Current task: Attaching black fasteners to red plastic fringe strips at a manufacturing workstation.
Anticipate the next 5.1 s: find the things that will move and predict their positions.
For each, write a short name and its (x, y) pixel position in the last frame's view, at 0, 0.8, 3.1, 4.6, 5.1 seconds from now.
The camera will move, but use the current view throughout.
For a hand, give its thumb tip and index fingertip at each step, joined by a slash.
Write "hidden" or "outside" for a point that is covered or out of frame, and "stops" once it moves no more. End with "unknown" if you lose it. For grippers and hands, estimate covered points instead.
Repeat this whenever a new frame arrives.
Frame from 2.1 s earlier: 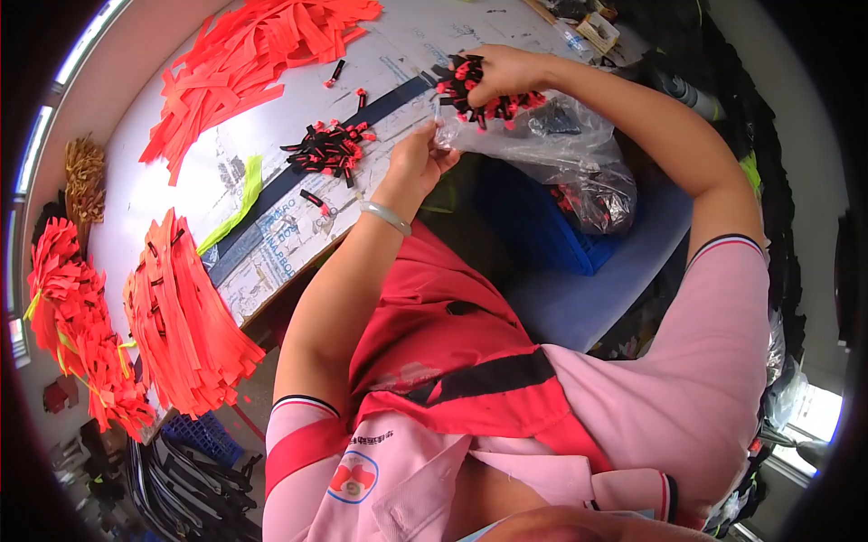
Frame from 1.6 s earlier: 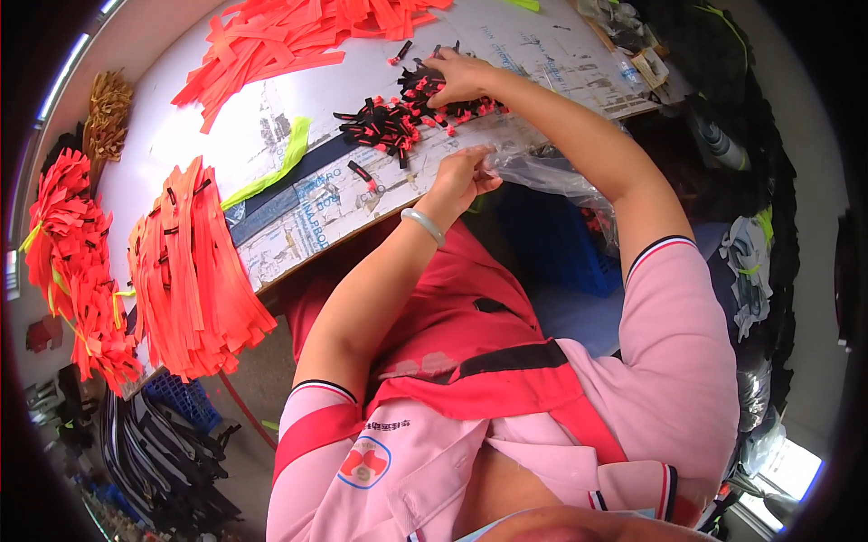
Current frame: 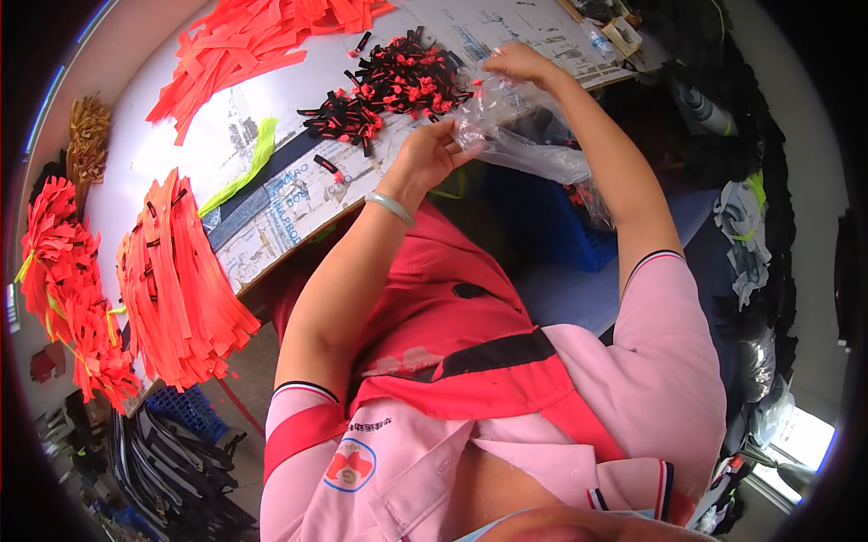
clear plastic bag of fasteners: (529, 142) (689, 150) (629, 166) (582, 161) (582, 161)
black fastener with red tip: (330, 168) (330, 168) (330, 168) (296, 208) (279, 220)
black fastener with red tip: hidden hidden hidden (314, 197) (286, 216)
left hand: (447, 119)/(465, 122) (348, 224)/(350, 214) (304, 196)/(293, 174) (310, 213)/(292, 192) (297, 209)/(288, 206)
right hand: (481, 68)/(493, 77) (739, 180)/(737, 176) (627, 155)/(638, 153) (337, 178)/(338, 172) (367, 140)/(369, 135)

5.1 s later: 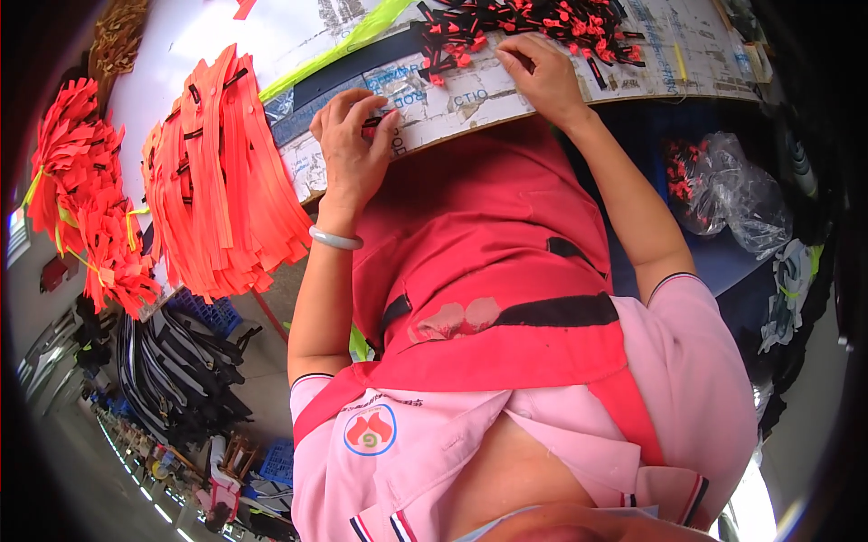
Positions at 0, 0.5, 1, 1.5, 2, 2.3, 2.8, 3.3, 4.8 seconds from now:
black fastener with red tip: (373, 123) (356, 132) (340, 140) hidden hidden hidden hidden hidden hidden
black fastener with red tip: (378, 118) (366, 122) (353, 127) hidden hidden hidden hidden hidden hidden
black fastener with red tip: hidden hidden (449, 56) (394, 69) hidden hidden hidden hidden hidden
black fastener with red tip: hidden hidden hidden hidden (436, 53) (412, 71) hidden hidden hidden
left hand: (398, 114)/(387, 107) (395, 83)/(396, 71) (449, 61)/(446, 50) (401, 76)/(394, 65) (433, 49)/(411, 44) (389, 67)/(376, 62) (421, 62)/(419, 44) (414, 86)/(408, 75) (444, 42)/(435, 29)

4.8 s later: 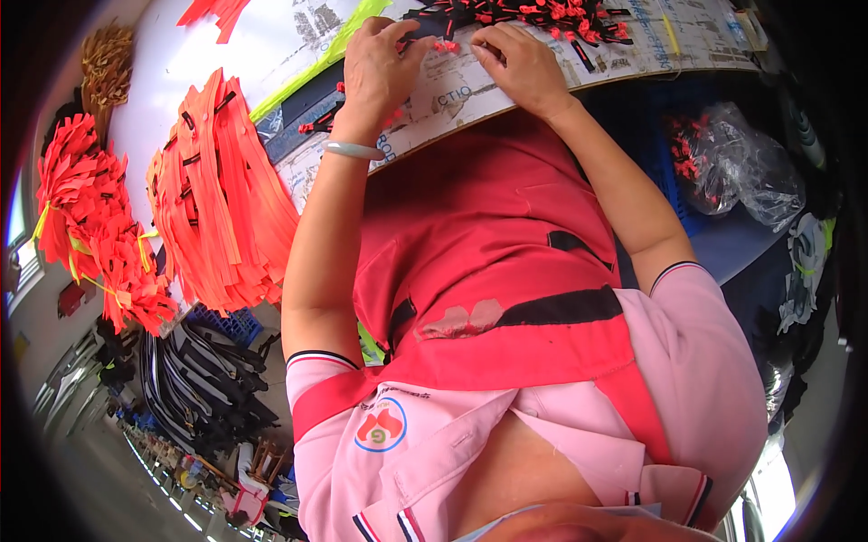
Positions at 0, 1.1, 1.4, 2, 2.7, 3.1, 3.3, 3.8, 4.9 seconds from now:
black fastener with red tip: hidden (439, 45) (416, 68) (421, 64) (421, 64) hidden hidden hidden hidden
left hand: (424, 42)/(415, 30) (423, 57)/(411, 48) (402, 73)/(390, 66) (428, 47)/(418, 35) (414, 49)/(415, 39) (443, 46)/(449, 31) (426, 60)/(431, 45) (432, 23)/(427, 21) (452, 24)/(455, 11)

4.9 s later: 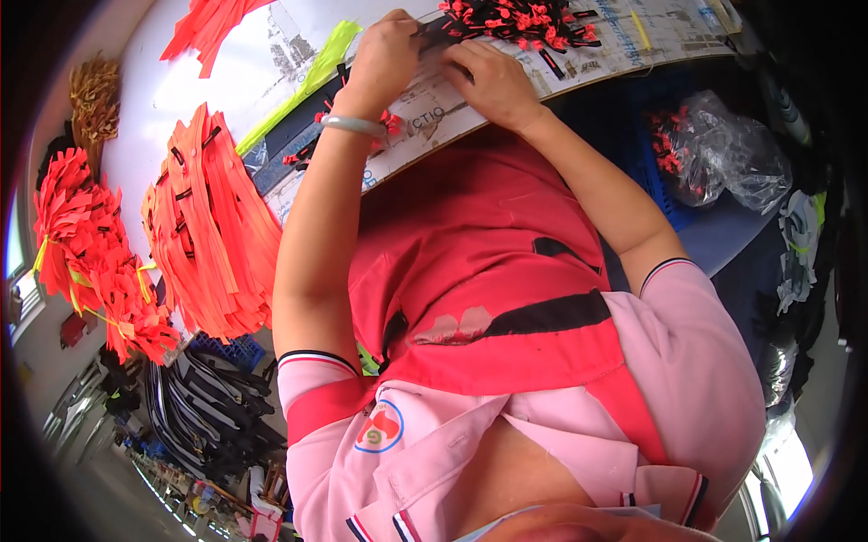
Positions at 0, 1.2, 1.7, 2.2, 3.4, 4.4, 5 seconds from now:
left hand: (427, 43)/(429, 30) (416, 60)/(407, 43) (376, 101)/(372, 92) (453, 32)/(454, 28) (404, 100)/(400, 93) (440, 65)/(440, 35) (404, 82)/(400, 74)
right hand: (449, 69)/(451, 60) (455, 67)/(459, 61) (455, 67)/(460, 64) (454, 68)/(458, 64) (444, 102)/(448, 97) (441, 106)/(442, 98) (431, 132)/(436, 130)

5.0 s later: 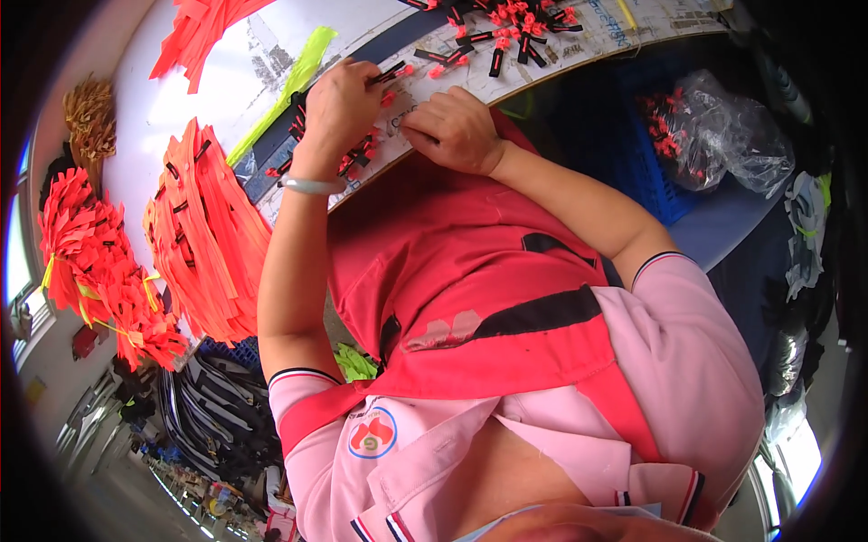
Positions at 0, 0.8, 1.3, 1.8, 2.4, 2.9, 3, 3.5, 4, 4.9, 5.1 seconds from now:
black fastener with red tip: hidden hidden hidden hidden hidden (487, 43) (487, 43) (481, 41) (410, 70) hidden hidden
left hand: (376, 84)/(373, 76) (386, 96)/(380, 84) (483, 51)/(482, 33) (506, 66)/(527, 50) (485, 81)/(490, 73) (410, 88)/(404, 88) (403, 85)/(398, 79) (476, 48)/(470, 29) (394, 79)/(395, 71) (449, 59)/(462, 34) (428, 59)/(431, 40)
right hand: (407, 132)/(412, 129) (403, 129)/(408, 125) (402, 138)/(395, 108) (396, 144)/(384, 116) (399, 139)/(388, 106) (401, 132)/(401, 124) (401, 132)/(402, 126) (399, 136)/(397, 114) (400, 133)/(405, 130) stops

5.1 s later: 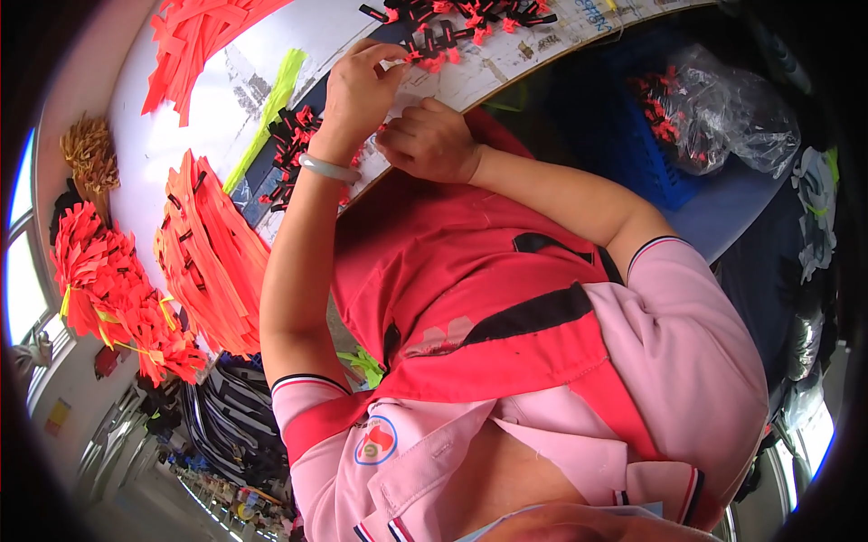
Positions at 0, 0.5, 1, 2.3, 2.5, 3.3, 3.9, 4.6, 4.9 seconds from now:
black fastener with red tip: hidden hidden hidden hidden hidden (427, 67) (418, 66) (408, 65) (408, 65)
left hand: (404, 70)/(405, 50) (400, 76)/(403, 51) (400, 79)/(390, 66) (390, 86)/(388, 75) (443, 54)/(436, 39) (381, 113)/(376, 99) (288, 172)/(271, 153) (281, 187)/(273, 176) (282, 187)/(278, 177)
right hand: (385, 145)/(389, 143) (387, 144)/(387, 139) (386, 144)/(389, 140) (390, 143)/(392, 138) (388, 144)/(386, 136) (440, 68)/(431, 52) (427, 36)/(418, 13) (425, 51)/(433, 35) (435, 43)/(444, 33)

